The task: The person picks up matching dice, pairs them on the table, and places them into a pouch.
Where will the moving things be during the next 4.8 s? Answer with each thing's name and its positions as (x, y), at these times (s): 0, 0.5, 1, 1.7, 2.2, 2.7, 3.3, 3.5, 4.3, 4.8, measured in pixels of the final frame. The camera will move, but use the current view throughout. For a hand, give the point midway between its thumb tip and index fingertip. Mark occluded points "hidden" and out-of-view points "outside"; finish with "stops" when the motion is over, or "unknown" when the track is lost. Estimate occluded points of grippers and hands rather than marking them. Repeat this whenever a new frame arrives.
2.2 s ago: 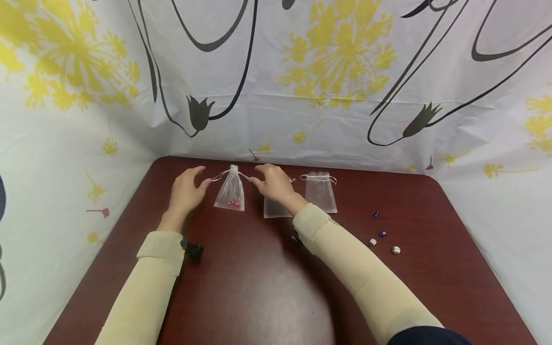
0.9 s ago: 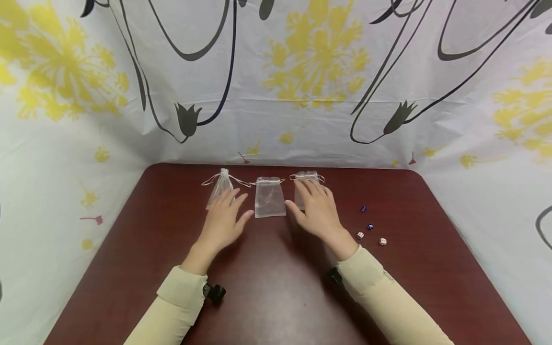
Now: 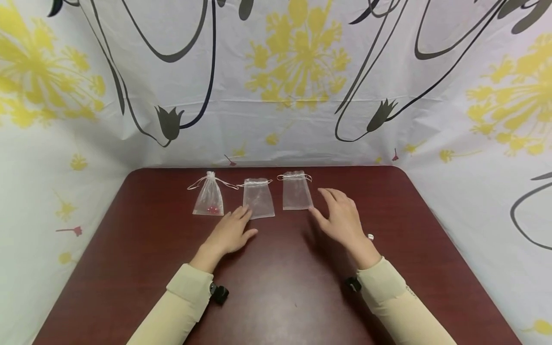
small blue die: (349, 206) (349, 206) (349, 206) (350, 206) (348, 203) (340, 196) (314, 205) (304, 208) (268, 225) (263, 237)
right hand: (319, 199) (348, 195) (356, 200) (354, 208) (352, 205) (343, 198) (318, 207) (307, 210) (270, 226) (266, 238)

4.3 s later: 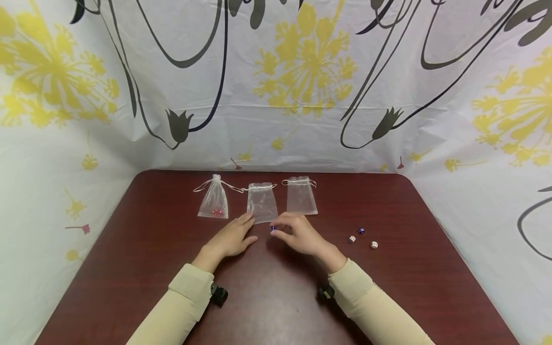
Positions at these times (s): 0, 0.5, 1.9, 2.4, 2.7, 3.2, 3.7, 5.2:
small blue die: (273, 228) (267, 241) (271, 247) stops
right hand: (275, 230) (270, 241) (292, 227) (316, 219) (334, 216) (362, 215) (373, 221) (364, 229)

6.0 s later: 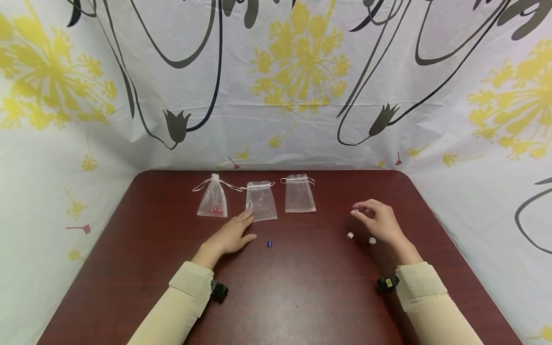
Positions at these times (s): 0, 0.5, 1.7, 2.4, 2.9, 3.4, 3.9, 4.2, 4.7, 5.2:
small blue die: (356, 210) (327, 212) (285, 245) stops
sheer white drawstring pouch: (260, 201) (260, 201) (260, 201) (260, 201) (260, 201) (260, 201) (260, 202) (260, 197) (270, 205) (274, 209)
right hand: (358, 211) (328, 215) (287, 249) (287, 243) (285, 221) (279, 207) (281, 209) (286, 203) (293, 197) (292, 203)

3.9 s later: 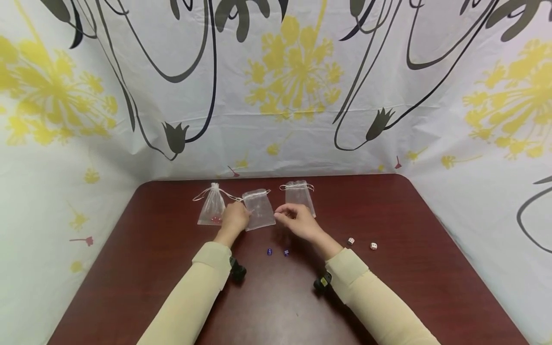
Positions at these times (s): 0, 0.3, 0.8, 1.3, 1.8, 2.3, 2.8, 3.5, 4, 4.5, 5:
sheer white drawstring pouch: (259, 209) (258, 203) (266, 211) (269, 215) (263, 214) (265, 224) (253, 226) (248, 221) (238, 218) (237, 221) (237, 222)
left hand: (254, 215) (254, 207) (257, 219) (259, 224) (256, 207) (257, 218) (250, 212) (244, 218) (233, 215) (232, 218) (233, 220)
right hand: (280, 215) (284, 208) (290, 202) (288, 209) (287, 212) (287, 216) (276, 224) (275, 223) (274, 231) (271, 247) (272, 252)

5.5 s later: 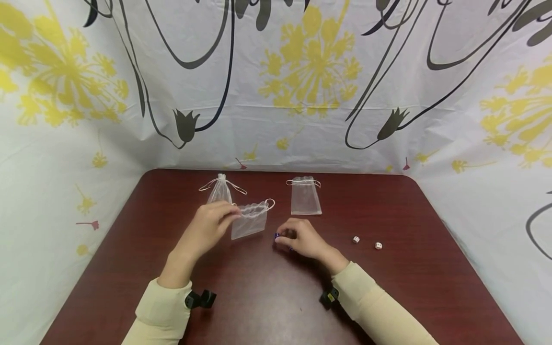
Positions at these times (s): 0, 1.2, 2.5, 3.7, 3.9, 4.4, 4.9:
small blue die: (277, 236) (281, 202) (259, 232) stops
small blue die: (292, 248) (292, 248) (292, 248) (292, 248) (292, 246) (292, 242) (297, 211)
sheer white drawstring pouch: (249, 219) (259, 219) (264, 218) stops
left hand: (246, 215) (255, 215) (260, 212) stops
right hand: (281, 239) (286, 205) (294, 210) (295, 240) (293, 245) (295, 242) (299, 214)

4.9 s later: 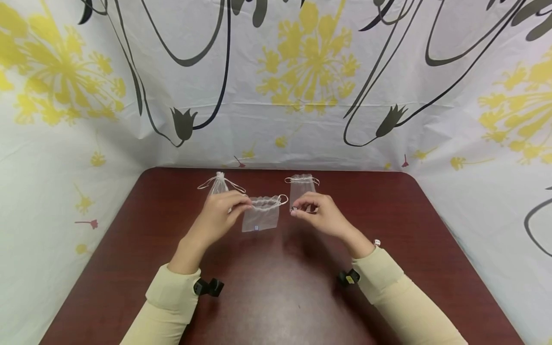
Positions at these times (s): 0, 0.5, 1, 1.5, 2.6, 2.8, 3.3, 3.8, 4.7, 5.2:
small blue die: (256, 228) (264, 229) (258, 231) (264, 220) (266, 214) (263, 208) (263, 212) (260, 220) (255, 210) (255, 205)
small blue die: (294, 209) (283, 198) (266, 231) (269, 220) (273, 214) (269, 208) (269, 211) (265, 219) (259, 210) (259, 205)
sheer white drawstring pouch: (261, 214) (268, 216) (264, 217) (265, 206) (266, 202) (264, 198) (264, 199) (261, 204) (257, 193) (258, 191)
left hand: (257, 207) (266, 207) (265, 206) (259, 197) (241, 191) (236, 190) (229, 192) (226, 193) (230, 174) (248, 181)
right hand: (297, 212) (287, 200) (285, 201) (290, 203) (299, 195) (301, 193) (305, 193) (302, 194) (285, 174) (287, 185)

